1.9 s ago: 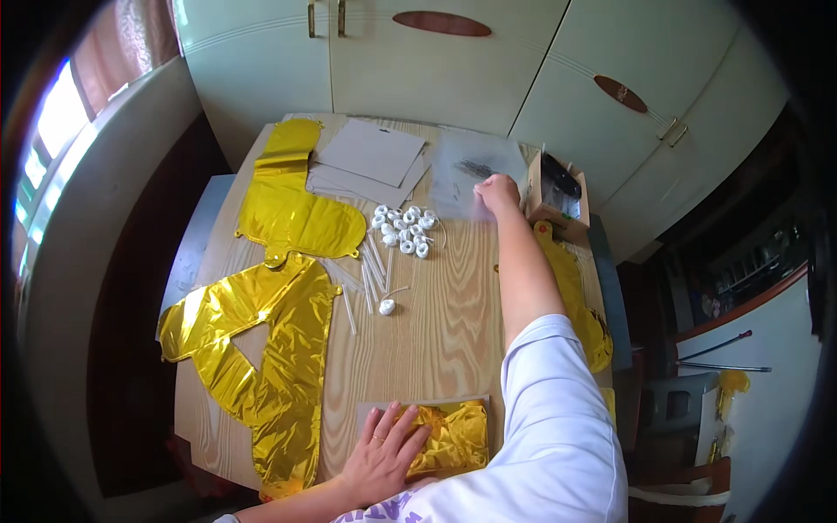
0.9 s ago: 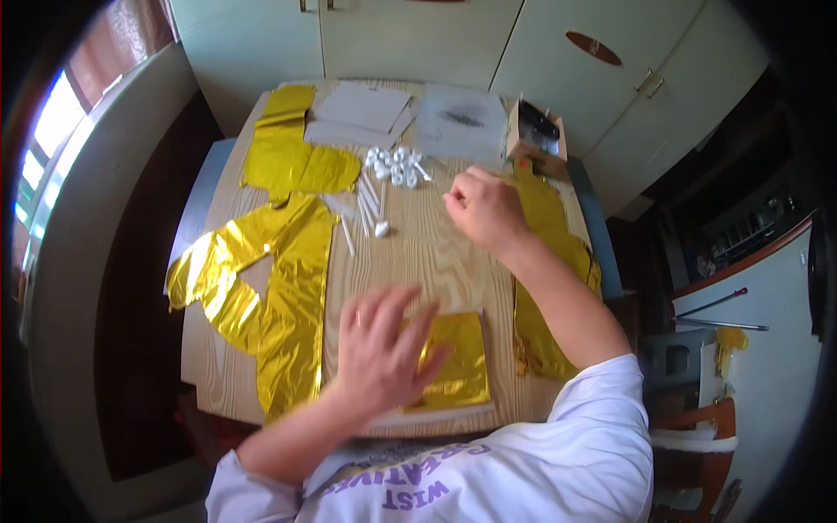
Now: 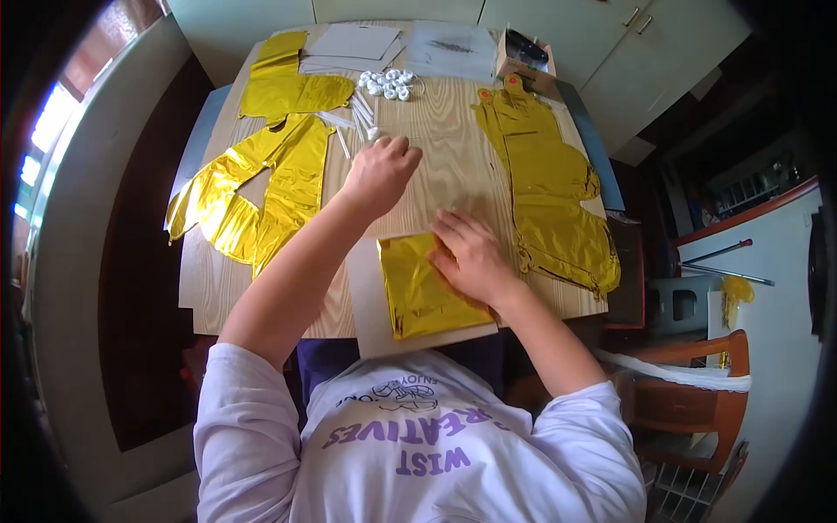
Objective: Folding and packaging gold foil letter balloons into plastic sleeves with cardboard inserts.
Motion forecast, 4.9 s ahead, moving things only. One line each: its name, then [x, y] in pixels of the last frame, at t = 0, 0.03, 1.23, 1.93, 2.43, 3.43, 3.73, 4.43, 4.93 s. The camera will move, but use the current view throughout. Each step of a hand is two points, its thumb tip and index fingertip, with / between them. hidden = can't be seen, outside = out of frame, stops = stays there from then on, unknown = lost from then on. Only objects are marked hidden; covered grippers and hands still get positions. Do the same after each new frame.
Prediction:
folded gold foil balloons on cardboard insert: [421, 288] [421, 288] [454, 313] [455, 310] [441, 308] [418, 379] [424, 350] [427, 320] [427, 308]
clear plastic sleeve with warning text: [451, 209] [452, 215] [421, 217] [431, 217] [428, 234] [414, 356] [419, 325] [430, 311] [427, 306]
left hand: [400, 166]/[407, 159] [400, 175]/[407, 168] [410, 257]/[404, 253] [397, 296]/[409, 276] [385, 320]/[397, 293] [356, 402]/[365, 374] [378, 379]/[378, 342] [388, 385]/[346, 315] [388, 370]/[351, 318]
right hand: [432, 253]/[435, 223] [434, 259]/[437, 228] [494, 341]/[489, 323] [482, 346]/[478, 327] [468, 348]/[459, 334] [484, 380]/[465, 374] [488, 363]/[469, 327] [472, 380]/[503, 316] [471, 365]/[498, 316]

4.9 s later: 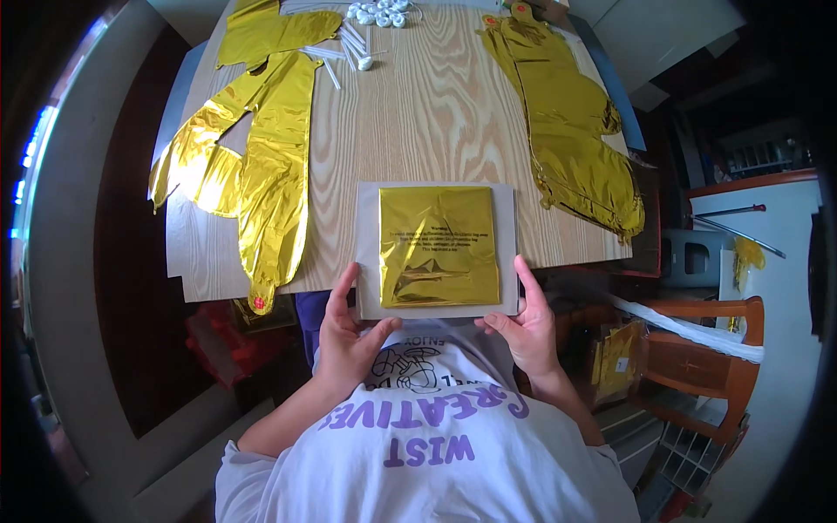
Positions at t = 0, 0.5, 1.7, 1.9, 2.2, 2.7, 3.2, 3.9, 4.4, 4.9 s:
folded gold foil balloons on cardboard insert: [437, 248] [442, 223] [427, 202] [427, 202] [431, 203] [435, 206] [436, 203] [431, 195] [441, 200] [437, 193]
clear plastic sleeve with warning text: [437, 246] [445, 223] [427, 202] [427, 202] [431, 205] [434, 206] [436, 204] [432, 199] [443, 204] [438, 193]
thin translucent straw: [332, 75] [332, 75] [324, 62] [371, 93] [468, 173] [519, 227] [517, 223] [512, 217] [524, 219] [516, 207]
left hand: [395, 320]/[352, 264] [422, 297]/[438, 242] [447, 288]/[463, 237] [443, 289]/[450, 254] [435, 282]/[437, 263] [427, 272]/[430, 261] [428, 273]/[429, 263] [447, 285]/[477, 264] [451, 303]/[475, 274] [453, 296]/[472, 266]
right hand: [488, 313]/[516, 257] [504, 296]/[515, 246] [347, 84]/[358, 81] [357, 94]/[364, 90] [495, 200]/[500, 194] [512, 266]/[518, 258] [512, 258]/[513, 234] [518, 273]/[524, 257] [514, 295]/[522, 292] [517, 271]/[524, 264]

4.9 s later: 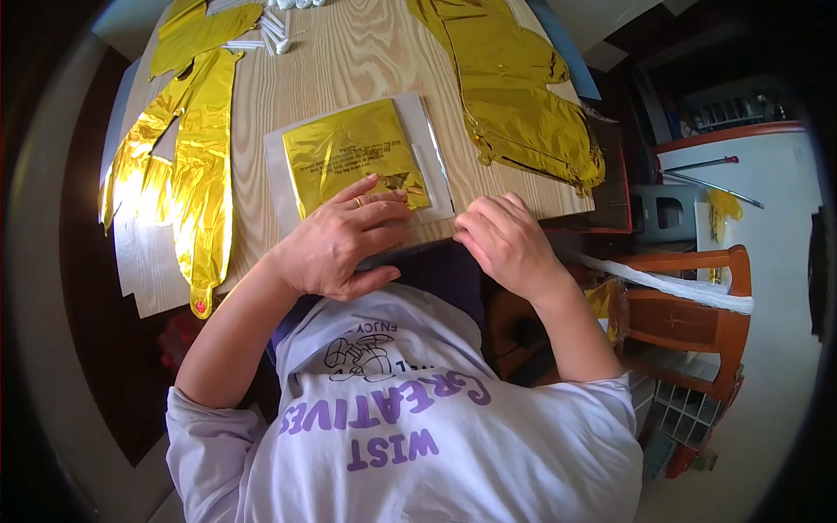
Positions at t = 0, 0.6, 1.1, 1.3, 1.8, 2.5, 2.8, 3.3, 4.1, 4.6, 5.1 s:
folded gold foil balloons on cardboard insert: [356, 165] [352, 168] [345, 177] [341, 181] [335, 181] [346, 187] [354, 192] [349, 186] [378, 137] [561, 294] hidden
clear plastic sleeve with warning text: [358, 165] [354, 169] [345, 175] [342, 177] [337, 177] [346, 184] [354, 190] [349, 184] [378, 144] [561, 294] hidden
thin translucent straw: [441, 165] [441, 175] [433, 159] [431, 162] [426, 171] [419, 183] [440, 171] [434, 158] hidden hidden hidden
thin adhesive backing strip: [452, 237] [418, 266] hidden hidden hidden hidden hidden hidden hidden hidden hidden
left hand: [391, 274]/[407, 238] [396, 279]/[410, 238] [227, 316]/[227, 314] [215, 306]/[215, 307] [201, 301]/[197, 302] [314, 300]/[298, 279] [301, 272]/[292, 265] [370, 297]/[391, 248] [336, 262]/[225, 197] [427, 309]/[449, 280] [375, 309]/[389, 293]
right hand: [462, 238]/[468, 229] [438, 268]/[449, 261] [424, 235]/[431, 228] [423, 235]/[431, 228] [432, 231]/[431, 218] [440, 248]/[430, 225] [440, 229]/[447, 222] [442, 221]/[440, 197] [483, 156]/[468, 132] [599, 298]/[583, 294] [556, 181]/[554, 182]

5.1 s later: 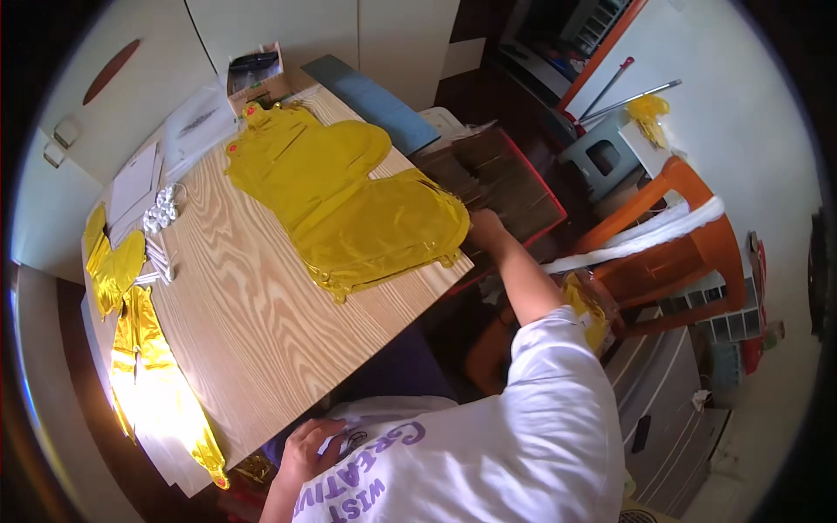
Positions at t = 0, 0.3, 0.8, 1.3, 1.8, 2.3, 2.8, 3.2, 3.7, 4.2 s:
gold foil letter A balloon: [150, 382] [150, 382] [151, 386] [151, 396] [151, 393] [152, 389] [151, 391] [158, 379] [154, 373] [131, 364]
left hand: [339, 440]/[340, 426] [317, 457]/[312, 442] [227, 474]/[218, 461] [205, 450]/[209, 448] [216, 457]/[215, 452] [200, 440]/[204, 438] [195, 434]/[190, 428] [146, 411]/[144, 408] [157, 392]/[114, 362] [139, 392]/[140, 393]
right hand: [462, 224]/[464, 224] [476, 218]/[482, 216] [276, 365]/[265, 359] [219, 446]/[212, 441] [220, 441]/[213, 434] [231, 448]/[222, 439] [231, 462]/[214, 453] [224, 441]/[214, 429] [196, 384]/[178, 359] [192, 376]/[176, 357]

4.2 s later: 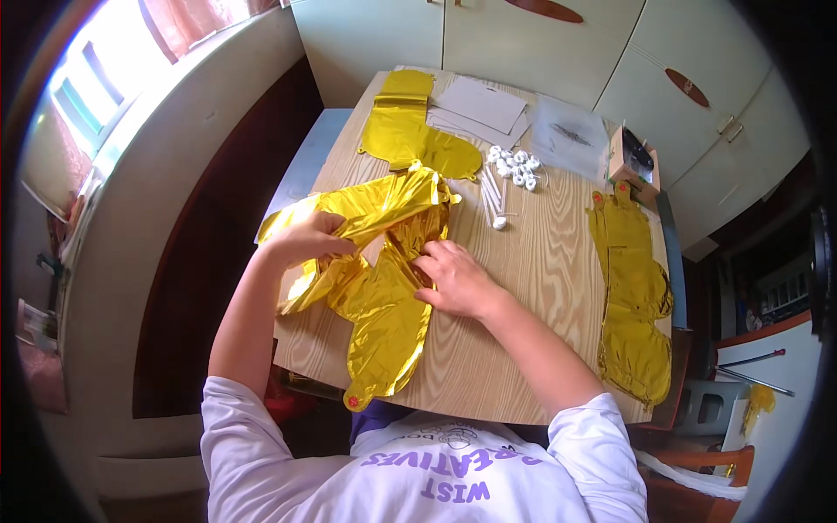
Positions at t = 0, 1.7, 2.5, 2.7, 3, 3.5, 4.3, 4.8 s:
gold foil letter A balloon: [369, 220] [217, 212] [521, 302] [507, 325] [512, 334] [539, 328] stops
gold foil letter B balloon: [632, 290] [632, 290] [632, 290] [632, 290] [632, 290] [631, 277] [636, 287] [714, 423]
left hand: [352, 246]/[346, 245] [168, 224]/[181, 185] [441, 268]/[441, 250] [434, 302]/[418, 275] [461, 315]/[464, 276] [501, 316]/[510, 296] [616, 273]/[604, 243] [614, 275]/[607, 235]
right hand: [419, 295]/[422, 268] [432, 232]/[449, 191] [591, 299]/[588, 293] [583, 311]/[591, 311] [581, 320]/[590, 321] [616, 245]/[623, 248] [657, 255]/[657, 257] [747, 447]/[754, 435]

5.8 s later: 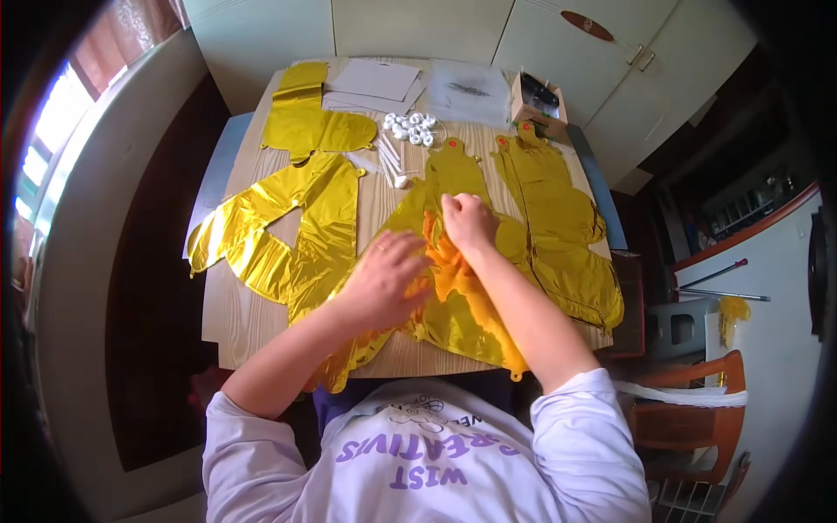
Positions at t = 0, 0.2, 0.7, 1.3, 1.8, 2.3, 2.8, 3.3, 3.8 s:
gold foil letter B balloon: [468, 268] [472, 261] [472, 260] [466, 258] [450, 233] stops
left hand: [423, 290]/[425, 257] [428, 318]/[433, 278] [427, 327]/[429, 275] [423, 329]/[423, 277] [297, 172]/[298, 161] [301, 147]/[293, 152] [295, 158]/[304, 153] [303, 155]/[298, 152] [299, 123]/[297, 103]
right hand: [447, 195]/[453, 207] [461, 191]/[465, 180] [487, 224]/[487, 209] [509, 316]/[499, 271] [374, 178]/[374, 171] [342, 153]/[343, 152] [336, 156]/[343, 152] [341, 150]/[343, 150] [318, 163]/[320, 163]

